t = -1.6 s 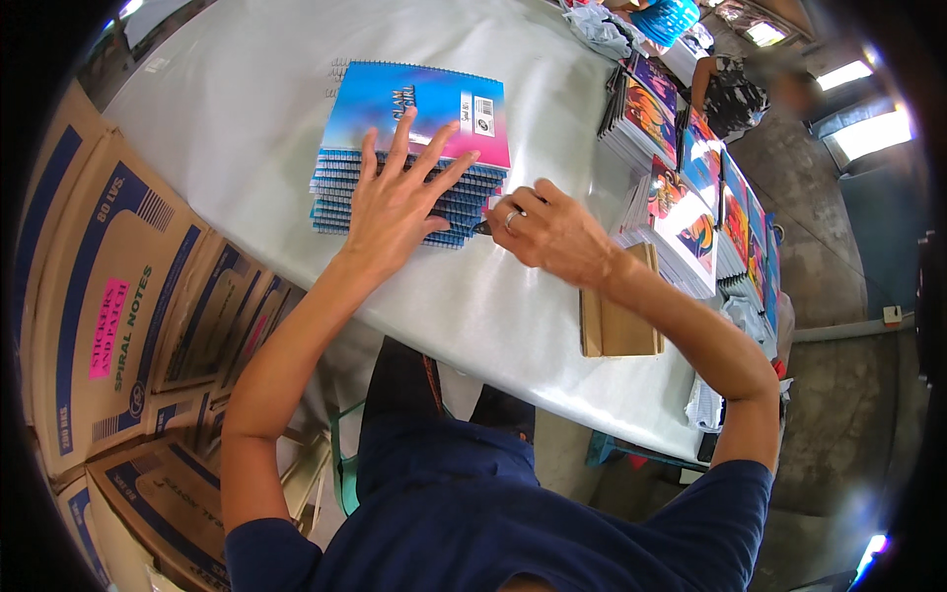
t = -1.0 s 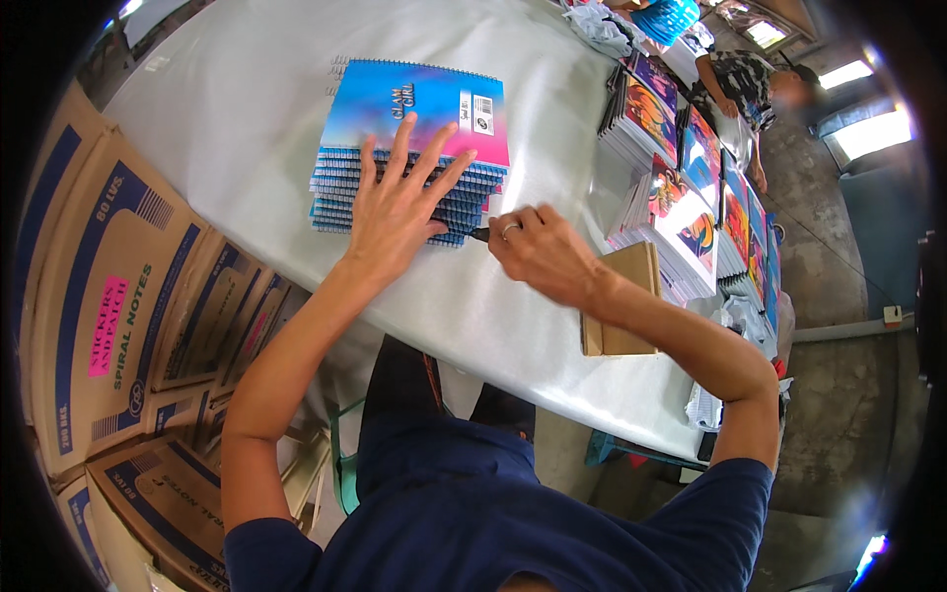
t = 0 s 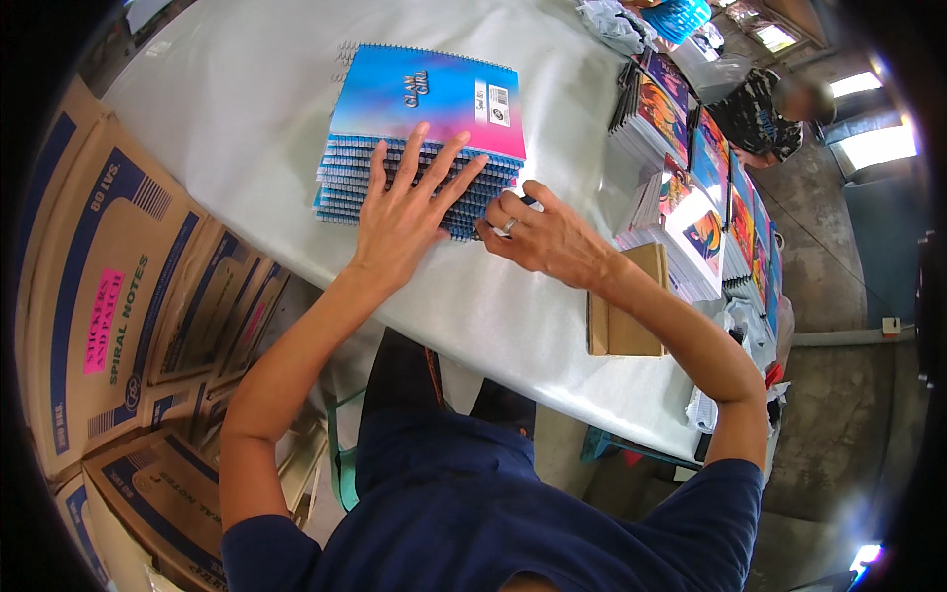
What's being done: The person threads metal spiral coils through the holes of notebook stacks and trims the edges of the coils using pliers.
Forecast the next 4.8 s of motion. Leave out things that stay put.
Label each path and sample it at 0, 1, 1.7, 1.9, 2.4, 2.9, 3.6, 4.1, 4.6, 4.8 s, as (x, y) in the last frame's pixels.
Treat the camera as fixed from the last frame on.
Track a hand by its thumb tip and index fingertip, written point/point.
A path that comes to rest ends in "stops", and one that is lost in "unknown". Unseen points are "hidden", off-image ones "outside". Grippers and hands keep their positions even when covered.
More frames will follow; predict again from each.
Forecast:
stack of blue and pink spiral notebooks: (423, 133) (423, 133) (423, 133) (423, 133) (423, 133) (423, 130) (398, 232) (409, 208) (404, 168) (408, 166)
blue-handled pliers: (488, 228) (482, 236) (527, 242) (538, 244) (561, 247) (575, 257) stops
right hand: (520, 239)/(490, 228) (513, 243)/(505, 239) (506, 239)/(498, 236) (506, 244)/(499, 242) (552, 264)/(569, 235) (513, 86)/(469, 106) (367, 358)/(361, 320) (362, 307)/(353, 283) (362, 256)/(377, 199) (354, 262)/(377, 189)

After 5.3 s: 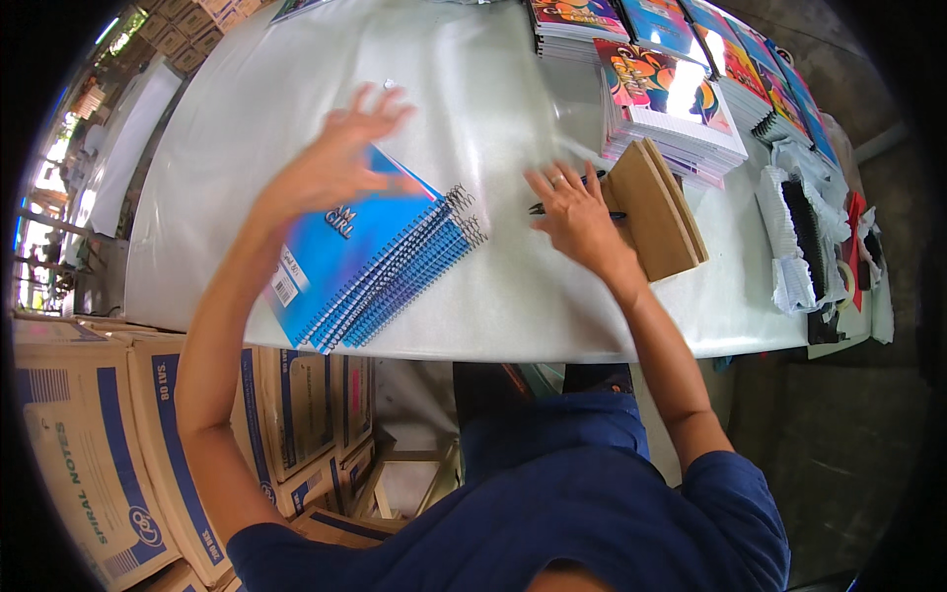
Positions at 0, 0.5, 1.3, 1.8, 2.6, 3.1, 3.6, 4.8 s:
blue-handled pliers: (559, 207) (545, 248) (440, 263) (444, 263) (446, 265) (450, 268) (461, 270) (456, 286)
left hand: (406, 195)/(404, 120) (430, 234)/(434, 204) (428, 193)/(475, 163) (430, 194)/(483, 158) (431, 210)/(493, 182) (436, 215)/(492, 194) (441, 222)/(486, 210) (439, 227)/(480, 210)
right hand: (533, 211)/(524, 177) (547, 269)/(559, 229) (456, 215)/(406, 285) (462, 214)/(418, 286) (462, 224)/(424, 291) (467, 229)/(431, 296) (479, 231)/(444, 294) (468, 243)/(431, 307)

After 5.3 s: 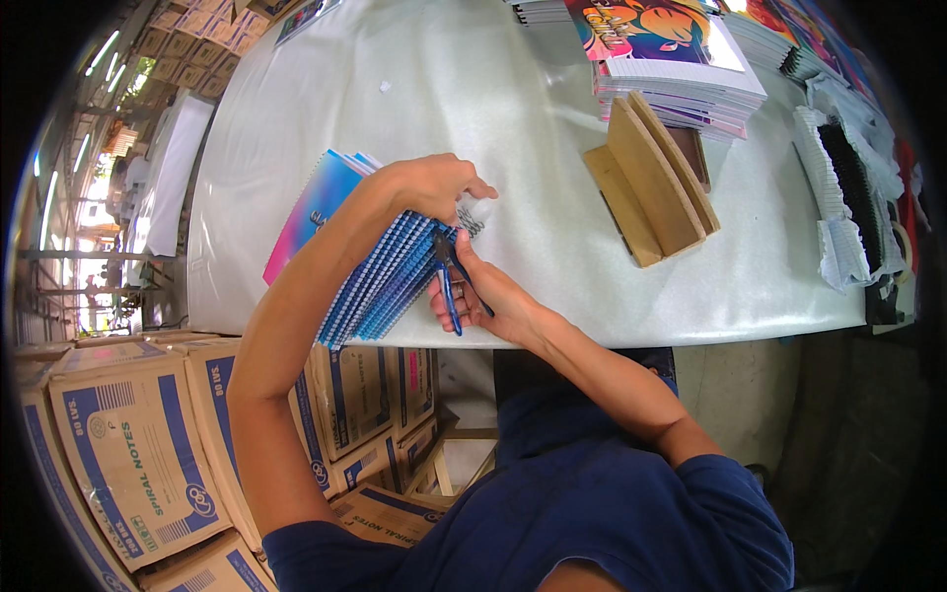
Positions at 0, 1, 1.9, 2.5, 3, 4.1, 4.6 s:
blue-handled pliers: (451, 275) (469, 277) (478, 280) (504, 289) (739, 218) (746, 229) (746, 229)
bunch of metal coil offcuts: hidden hidden (482, 229) (496, 225) (499, 214) hidden hidden
left hand: (444, 221)/(490, 193) (448, 219)/(495, 188) (456, 224)/(499, 195) (463, 224)/(516, 202) (491, 215)/(515, 162) (371, 324)/(317, 330) (378, 317)/(336, 328)
right hand: (465, 230)/(436, 293) (482, 231)/(449, 294) (490, 241)/(468, 295) (510, 246)/(496, 305) (760, 220)/(774, 206) (828, 76)/(835, 83) unknown

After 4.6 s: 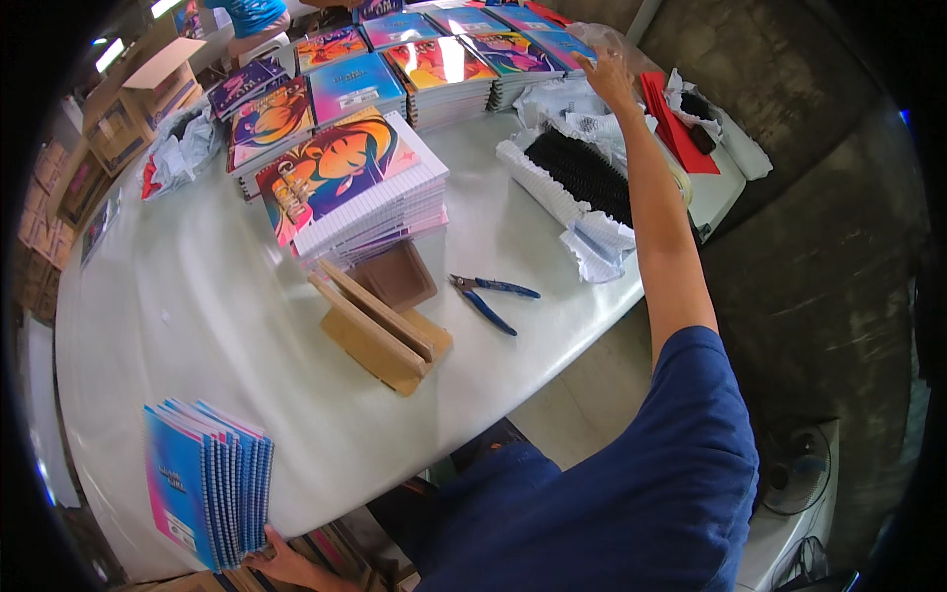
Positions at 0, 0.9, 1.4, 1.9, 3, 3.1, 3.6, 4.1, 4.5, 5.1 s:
stack of blue and pink spiral notebooks: (207, 481) (198, 455) (184, 411) (167, 463) (167, 479) stops
blue-handled pliers: (487, 296) (488, 280) (481, 220) (173, 430) (180, 433) (184, 443) (193, 448) (198, 441) (207, 434) (221, 430)
left hand: (259, 522)/(236, 544) (245, 509)/(216, 519) (211, 480)/(180, 484) (193, 426)/(177, 410) (200, 429)/(180, 412) (203, 428)/(181, 411) (208, 428)/(180, 408) (214, 432)/(179, 407) stops
right hand: (577, 55)/(597, 45) (489, 303)/(495, 269) (502, 233)/(476, 202) (191, 395)/(178, 415) (200, 399)/(187, 400) (193, 401)/(183, 409) (203, 405)/(197, 409) (215, 397)/(207, 404) (232, 399)/(228, 399) (256, 389)/(243, 390)

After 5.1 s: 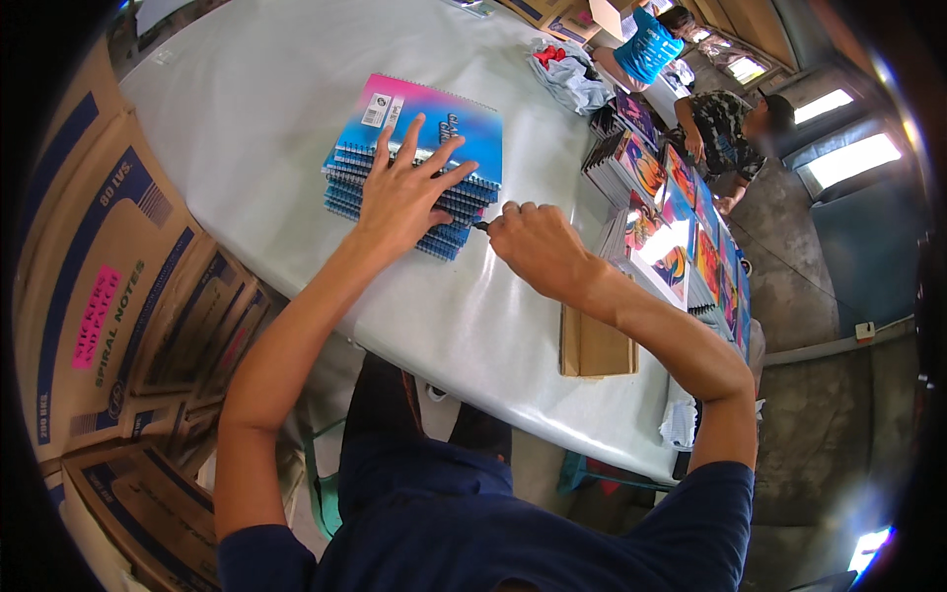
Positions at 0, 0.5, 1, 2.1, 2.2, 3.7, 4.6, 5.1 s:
blue-handled pliers: (484, 226) (476, 231) (474, 241) (467, 253) (464, 252) hidden (517, 286) (537, 300)
left hand: (444, 217)/(476, 168) (439, 226)/(475, 173) (441, 237)/(479, 174) unknown
right hand: (528, 253)/(517, 239) (510, 246)/(496, 234) (507, 250)/(496, 243) (498, 266)/(484, 258) (498, 270)/(485, 262) (499, 276)/(489, 269) (519, 310)/(527, 285) (439, 77)/(454, 102)

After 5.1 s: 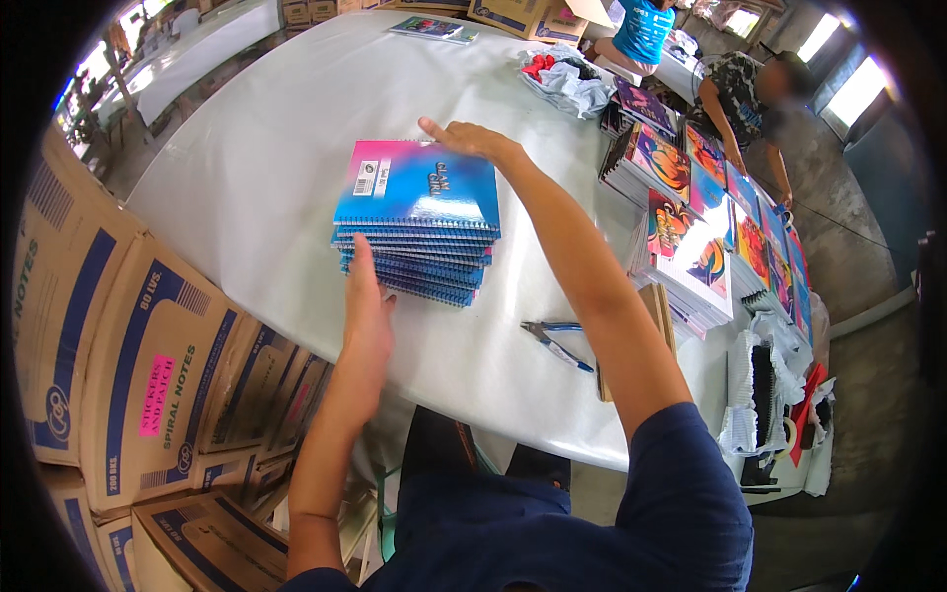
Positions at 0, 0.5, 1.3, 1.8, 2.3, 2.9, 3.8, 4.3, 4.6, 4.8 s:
stack of blue and pink spiral notebooks: (417, 212) (436, 202) (447, 210) (367, 143) (330, 82) (325, 63) stops
blue-handled pliers: (555, 337) (555, 337) (555, 337) (555, 337) (555, 337) (555, 337) (530, 378) (684, 406) (699, 419) (699, 419)
brown cardboard stand: (648, 333) (648, 333) (648, 333) (648, 333) (648, 333) (648, 333) (648, 333) (648, 333) (622, 335) (601, 337)
unbound notebook with orange girl illustration: (690, 247) (690, 247) (690, 247) (690, 247) (690, 247) (690, 247) (676, 241) (663, 210) (652, 196) (643, 212)
left hand: (359, 233)/(369, 246) (387, 164)/(397, 183) (418, 307)/(378, 239) (308, 276)/(285, 236) (305, 282)/(289, 249) (295, 278)/(282, 246) (643, 232)/(621, 231) (613, 193)/(612, 192) (576, 185)/(585, 183) (550, 207)/(562, 195)
right hand: (417, 127)/(446, 143) (525, 158)/(511, 193) (482, 276)/(491, 252) (394, 206)/(418, 189) (338, 126)/(359, 115) (373, 212)/(383, 208) (517, 388)/(529, 370) (665, 409)/(694, 391) (622, 374)/(649, 335) (630, 373)/(636, 318)

